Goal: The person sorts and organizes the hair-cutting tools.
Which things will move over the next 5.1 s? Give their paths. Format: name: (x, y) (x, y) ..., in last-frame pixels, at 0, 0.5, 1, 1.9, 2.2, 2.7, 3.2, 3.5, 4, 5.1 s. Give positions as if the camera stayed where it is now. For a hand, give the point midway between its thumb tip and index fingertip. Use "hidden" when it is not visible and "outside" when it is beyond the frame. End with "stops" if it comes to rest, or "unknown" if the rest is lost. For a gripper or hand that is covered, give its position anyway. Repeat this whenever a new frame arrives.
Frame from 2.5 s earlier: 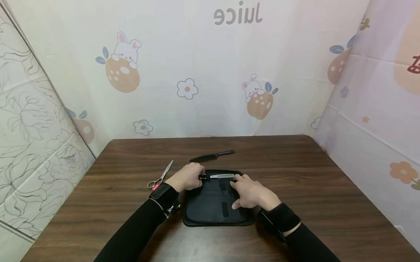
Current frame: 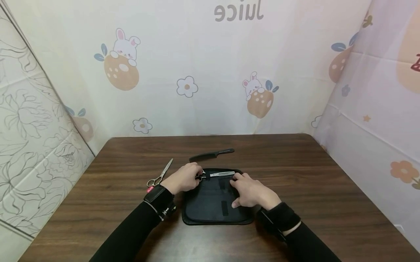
silver pointed hair-cutting scissors: (161, 175) (161, 175) (161, 175) (161, 175) (164, 173) (163, 175) (163, 176) (163, 177) (165, 177) (171, 174)
left hand: (206, 178) (200, 177) (191, 169) (169, 175) (166, 179) (165, 183) (166, 183) (168, 185) (170, 184) (174, 182)

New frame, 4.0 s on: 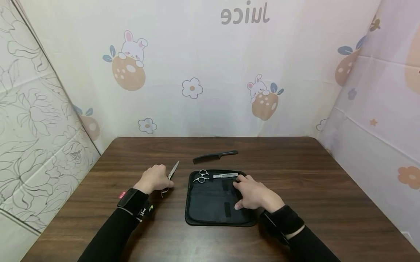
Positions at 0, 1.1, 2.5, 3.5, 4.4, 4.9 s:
silver pointed hair-cutting scissors: (169, 177) (175, 174) (188, 166) (197, 167) (204, 166) (208, 169)
left hand: (173, 184) (178, 182) (193, 171) (202, 174) (210, 173) (214, 175)

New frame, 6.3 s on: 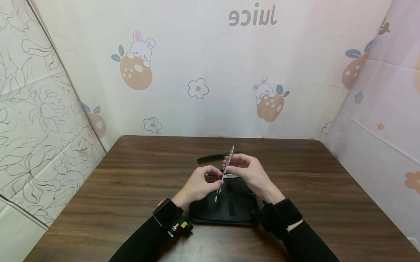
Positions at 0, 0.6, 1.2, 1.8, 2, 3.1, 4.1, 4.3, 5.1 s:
silver pointed hair-cutting scissors: (224, 172) (225, 172) (225, 171) (230, 168) (232, 169) (239, 170) (241, 174) stops
left hand: (229, 180) (230, 180) (230, 178) (224, 175) (220, 176) (214, 189) stops
right hand: (233, 164) (232, 164) (232, 164) (236, 160) (237, 160) (241, 164) (241, 168) (242, 170) (244, 175)

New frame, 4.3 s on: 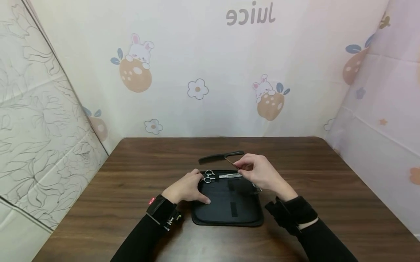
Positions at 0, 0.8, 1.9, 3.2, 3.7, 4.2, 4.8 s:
silver pointed hair-cutting scissors: (243, 172) (244, 175) (248, 179) (252, 182) stops
right hand: (243, 170) (245, 175) (249, 180) (256, 184) stops

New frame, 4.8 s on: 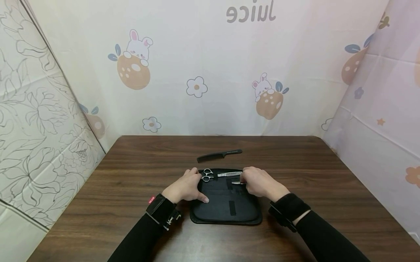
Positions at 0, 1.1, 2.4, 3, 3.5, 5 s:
silver pointed hair-cutting scissors: (251, 182) (244, 182) (241, 183) stops
right hand: (252, 184) (247, 184) (241, 183) (241, 184) (245, 183) (249, 185)

